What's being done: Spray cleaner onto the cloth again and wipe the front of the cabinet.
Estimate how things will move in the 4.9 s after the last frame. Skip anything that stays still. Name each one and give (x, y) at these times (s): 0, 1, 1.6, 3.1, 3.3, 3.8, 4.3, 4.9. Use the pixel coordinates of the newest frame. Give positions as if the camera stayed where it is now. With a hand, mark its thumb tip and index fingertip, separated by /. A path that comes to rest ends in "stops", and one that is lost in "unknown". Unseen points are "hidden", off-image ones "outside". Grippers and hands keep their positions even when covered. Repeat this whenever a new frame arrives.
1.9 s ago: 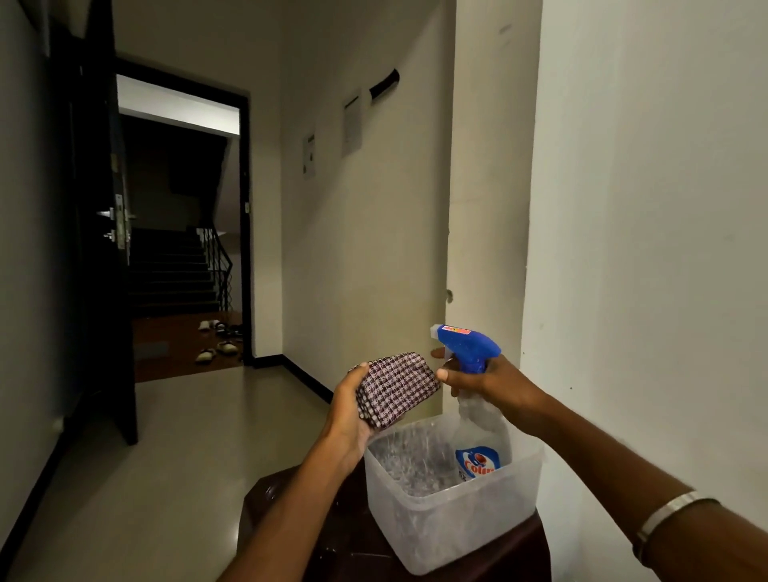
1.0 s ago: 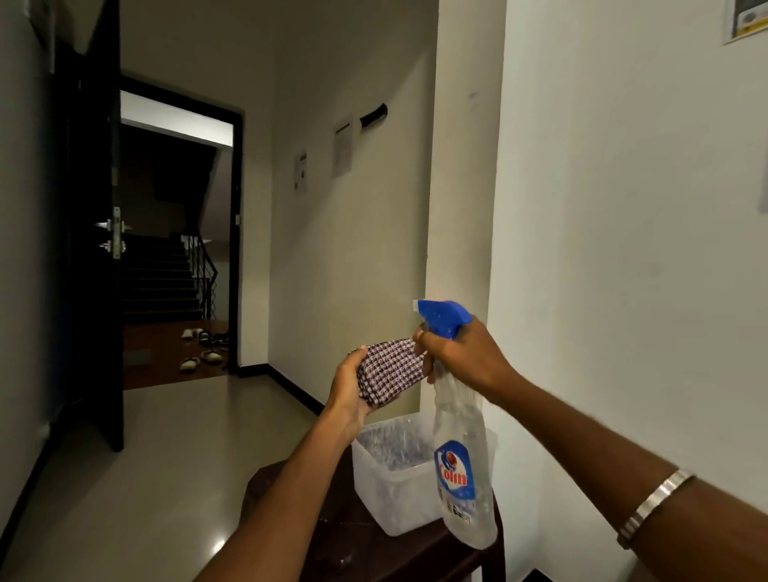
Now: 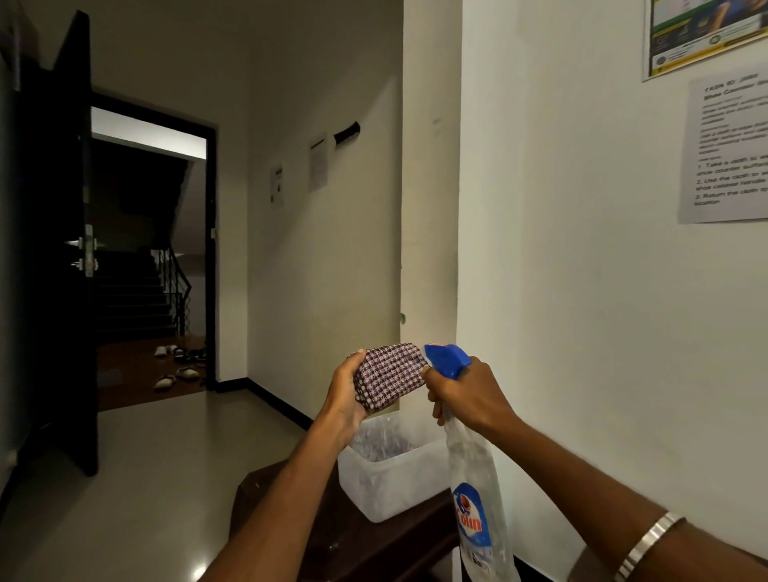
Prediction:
checkered cloth: (390, 376) (390, 379) (383, 380) (364, 406) (375, 400) (503, 448) outside outside
clear spray bottle with blue trigger: (470, 472) (485, 501) (467, 463) (435, 404) stops
left hand: (366, 352)/(387, 359) (366, 357)/(385, 363) (361, 359)/(380, 364) (342, 386)/(351, 385) (350, 378)/(362, 379) (488, 443)/(486, 429) outside outside
right hand: (425, 367)/(430, 375) (431, 397)/(437, 406) (415, 365)/(419, 367) (413, 377)/(425, 365) (435, 373)/(452, 368) (527, 413)/(509, 419) outside outside

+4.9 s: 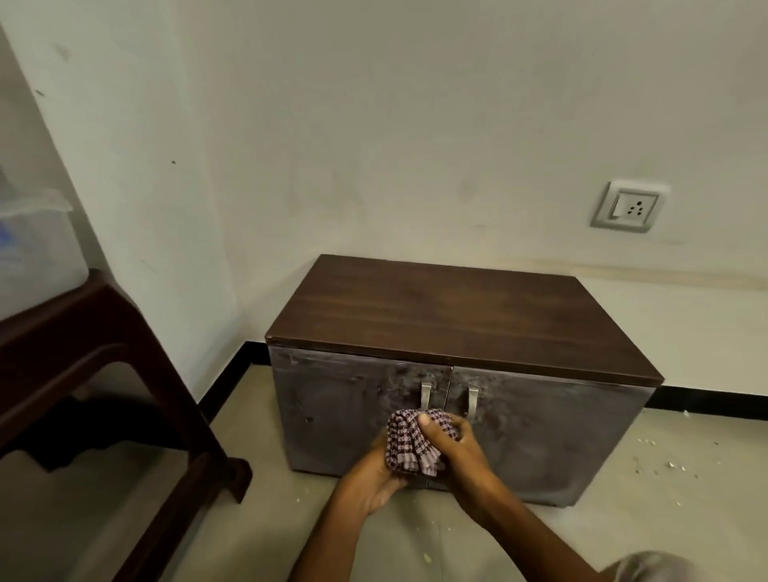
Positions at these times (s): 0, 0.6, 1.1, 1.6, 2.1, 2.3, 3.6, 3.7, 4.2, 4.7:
checkered cloth: (416, 442) (422, 421) (419, 407) (419, 407) (419, 406) (418, 406) (415, 427) stops
left hand: (415, 425)/(436, 433) (416, 402)/(409, 401) (418, 389)/(402, 393) (419, 389)/(408, 392) (421, 388)/(408, 392) (419, 387)/(408, 394) (418, 403)/(399, 407) (419, 403)/(399, 406) (417, 400)/(402, 402) (414, 409)/(401, 406)
right hand: (415, 423)/(430, 415) (433, 399)/(460, 401) (429, 383)/(448, 384) (433, 379)/(442, 384) (433, 379)/(445, 384) (430, 378)/(443, 383) (434, 407)/(440, 407) (433, 408)/(439, 407) (435, 404)/(440, 404) (432, 413)/(436, 411)

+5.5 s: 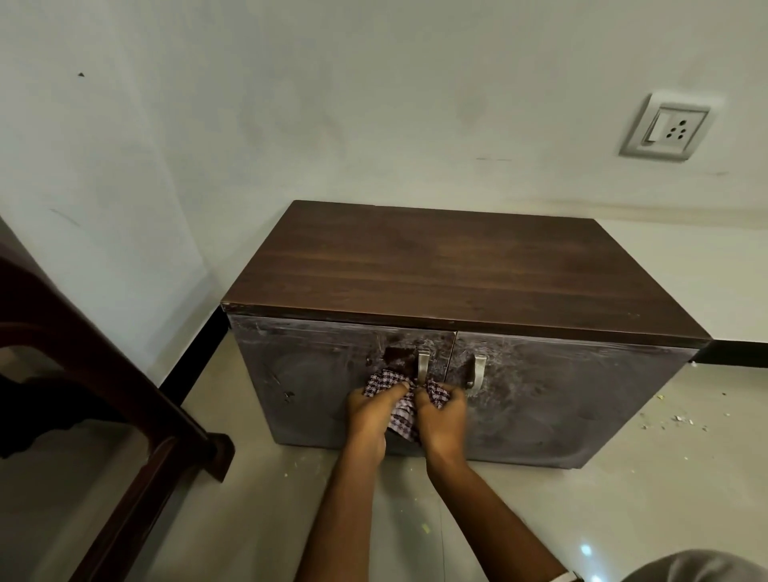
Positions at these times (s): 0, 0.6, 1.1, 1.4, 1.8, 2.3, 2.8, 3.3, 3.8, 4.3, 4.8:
checkered cloth: (406, 403) (407, 379) (455, 381) (470, 379) (468, 380) (474, 417) (473, 399) (468, 415) stops
left hand: (410, 387)/(398, 384) (411, 363)/(403, 362) (453, 358)/(425, 359) (458, 359)/(442, 367) (460, 357)/(445, 370) (480, 385)/(461, 396) (469, 374)/(450, 386) (465, 389)/(444, 395) (466, 394)/(442, 395) (467, 392)/(434, 394) (462, 403)/(438, 396)
right hand: (415, 391)/(428, 384) (424, 358)/(437, 354) (474, 358)/(487, 358) (483, 352)/(494, 356) (483, 351)/(493, 354) (484, 390)/(491, 389) (485, 370)/(492, 369) (481, 391)/(486, 387) (473, 399)/(485, 387) (468, 399)/(483, 389) (475, 398)/(486, 390)

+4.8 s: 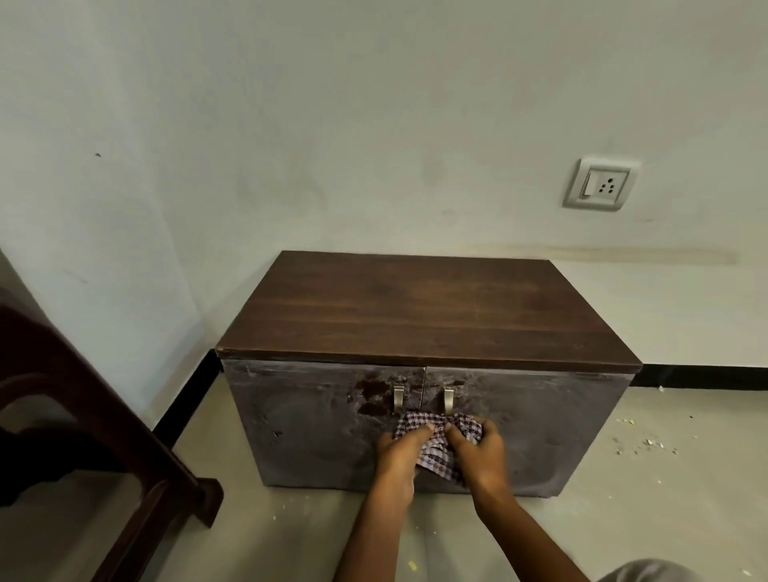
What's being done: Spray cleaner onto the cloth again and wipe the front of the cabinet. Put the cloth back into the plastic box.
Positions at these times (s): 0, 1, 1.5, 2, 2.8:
checkered cloth: (438, 444) (269, 306) outside outside outside
left hand: (435, 433)/(415, 428) (243, 281)/(228, 289) outside outside outside
right hand: (446, 428)/(457, 419) (280, 294)/(292, 297) outside outside outside

